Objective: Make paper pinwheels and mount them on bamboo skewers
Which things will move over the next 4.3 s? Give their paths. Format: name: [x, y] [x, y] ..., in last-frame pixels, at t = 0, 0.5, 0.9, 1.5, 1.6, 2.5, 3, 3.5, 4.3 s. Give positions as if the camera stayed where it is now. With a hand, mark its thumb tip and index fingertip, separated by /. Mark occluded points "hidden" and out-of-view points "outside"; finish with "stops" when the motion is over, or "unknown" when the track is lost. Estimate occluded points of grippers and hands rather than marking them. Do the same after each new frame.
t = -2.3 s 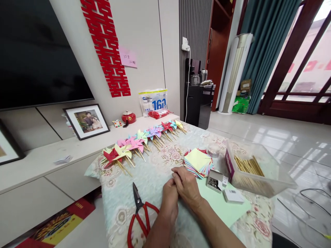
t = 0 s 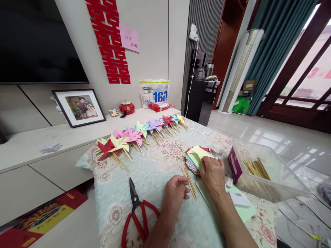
pale yellow paper square: [199, 154] [200, 153] [200, 153] [204, 155] [205, 154] [209, 151] [213, 150] [213, 148] [202, 152]
left hand: [186, 187]/[187, 181] [186, 187]/[188, 181] [191, 186]/[192, 180] [190, 187]/[192, 180] [190, 187]/[192, 181] [203, 175]/[203, 165] [204, 177]/[202, 166] [203, 180]/[199, 165] [190, 195]/[188, 175]
right hand: [204, 162]/[201, 163] [207, 161]/[204, 163] [208, 160]/[205, 161] [213, 157]/[211, 159] [215, 157]/[212, 157] [217, 157]/[214, 156] [224, 156]/[221, 154] [224, 155]/[220, 154] [215, 157]/[212, 156]

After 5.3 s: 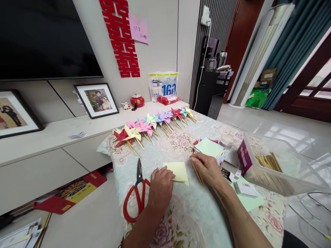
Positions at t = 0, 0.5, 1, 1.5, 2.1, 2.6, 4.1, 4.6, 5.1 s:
bamboo skewer: hidden hidden hidden [190, 167] [188, 167] [187, 167] [185, 164] stops
left hand: [168, 178]/[175, 178] [169, 182]/[178, 181] [169, 183]/[178, 181] [176, 179]/[181, 166] [192, 172]/[187, 168] [190, 173]/[187, 169] [189, 171]/[186, 168] [185, 170]/[183, 168] [190, 170]/[187, 174]
right hand: [193, 158]/[190, 161] [196, 169]/[197, 167] [198, 172]/[195, 171] [191, 166]/[193, 166] [187, 165]/[191, 167] [195, 168]/[198, 169] [193, 158]/[194, 165] [196, 166]/[196, 171] [187, 164]/[188, 167]

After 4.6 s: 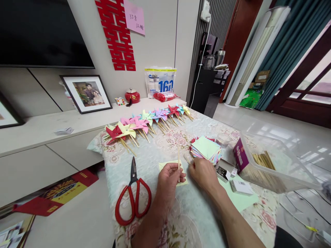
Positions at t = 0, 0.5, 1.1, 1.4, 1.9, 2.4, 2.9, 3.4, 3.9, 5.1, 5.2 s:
bamboo skewer: [179, 164] [181, 163] [178, 161] [176, 160] [176, 160] [175, 160] [175, 163] [174, 164] [176, 166] [185, 178] [189, 174]
bamboo skewer: [188, 162] [184, 163] [184, 161] [182, 160] [180, 160] [180, 161] [180, 163] [181, 163] [182, 165] [187, 176] [190, 172]
bamboo skewer: hidden hidden hidden [192, 158] [188, 158] [185, 164] [187, 163] [187, 164] [188, 162] [189, 174] [192, 170]
left hand: [183, 169]/[180, 167] [187, 170]/[184, 173] [186, 168]/[182, 174] [185, 168]/[182, 173] [185, 172]/[183, 169] [189, 170]/[185, 175] [190, 174]/[185, 174] [190, 175]/[186, 174] [190, 177]/[186, 176] [193, 175]/[196, 183] [193, 174]/[194, 184]
right hand: [193, 165]/[193, 170] [185, 163]/[186, 166] [183, 162]/[186, 167] [196, 164]/[196, 168] [190, 164]/[192, 169] [185, 161]/[187, 165] [184, 160]/[187, 164] [185, 159]/[187, 164] [186, 158]/[188, 161] [182, 166]/[187, 173] [185, 163]/[190, 170]

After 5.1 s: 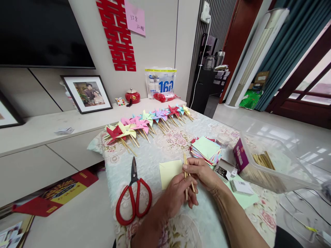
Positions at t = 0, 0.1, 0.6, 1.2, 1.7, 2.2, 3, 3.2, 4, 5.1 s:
pale yellow paper square: [171, 173] [171, 173] [171, 173] [174, 175] [172, 176] [170, 175] [175, 177] [177, 176] [180, 175] [180, 180]
bamboo skewer: [186, 178] [189, 174] [190, 156] hidden hidden hidden hidden hidden hidden hidden
bamboo skewer: [187, 176] [190, 172] [191, 156] hidden hidden hidden hidden hidden hidden hidden
bamboo skewer: [189, 174] [192, 170] [192, 156] hidden hidden hidden hidden hidden hidden hidden
left hand: [194, 175]/[196, 183] [193, 174]/[195, 184] [172, 170]/[173, 167] [159, 177]/[165, 167] [157, 177]/[164, 167] [157, 176]/[165, 168] [170, 187]/[175, 173] [171, 183]/[177, 175] [171, 179]/[176, 173] [169, 179]/[172, 172]
right hand: [182, 166]/[187, 173] [185, 163]/[191, 170] [192, 163]/[193, 165] [186, 168]/[185, 170] [190, 167]/[187, 169] [182, 173]/[180, 163] [184, 168]/[182, 165] [185, 166]/[182, 164] [182, 179]/[175, 171] [181, 184]/[181, 180]

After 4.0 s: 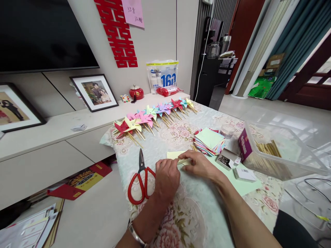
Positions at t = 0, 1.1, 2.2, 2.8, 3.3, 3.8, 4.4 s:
left hand: [175, 167]/[179, 162] [173, 167]/[176, 161] [171, 169]/[178, 165] [183, 177]/[187, 169] [170, 168]/[178, 162] [173, 167]/[177, 164] [179, 170]/[184, 167]
right hand: [185, 167]/[178, 160] [184, 171]/[184, 167] [189, 164]/[187, 163] [188, 163]/[187, 162] [188, 162]/[186, 159] stops

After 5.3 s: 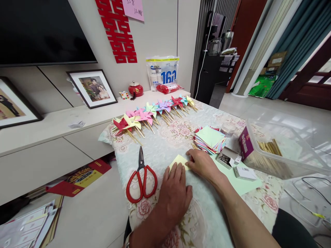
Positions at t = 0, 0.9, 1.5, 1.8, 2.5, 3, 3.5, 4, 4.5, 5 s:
pale yellow paper square: [179, 162] [179, 163] [179, 166] [179, 163] [180, 149] [188, 163] [190, 164] [190, 165] [190, 168] [190, 168]
left hand: [187, 184]/[185, 168] [189, 188]/[186, 172] [177, 182]/[182, 175] [173, 176]/[179, 169] [179, 151]/[178, 155] [186, 160]/[183, 165] [187, 162]/[184, 166] [188, 161]/[185, 167] [189, 163]/[185, 169] [189, 163]/[185, 168]
right hand: [189, 162]/[187, 156] [188, 164]/[188, 161] [185, 169]/[186, 164] [186, 163]/[190, 163] [184, 151]/[191, 154] [186, 153]/[186, 154] [185, 153]/[189, 156] [185, 153]/[189, 157] [184, 161]/[188, 162] [183, 160]/[190, 161]

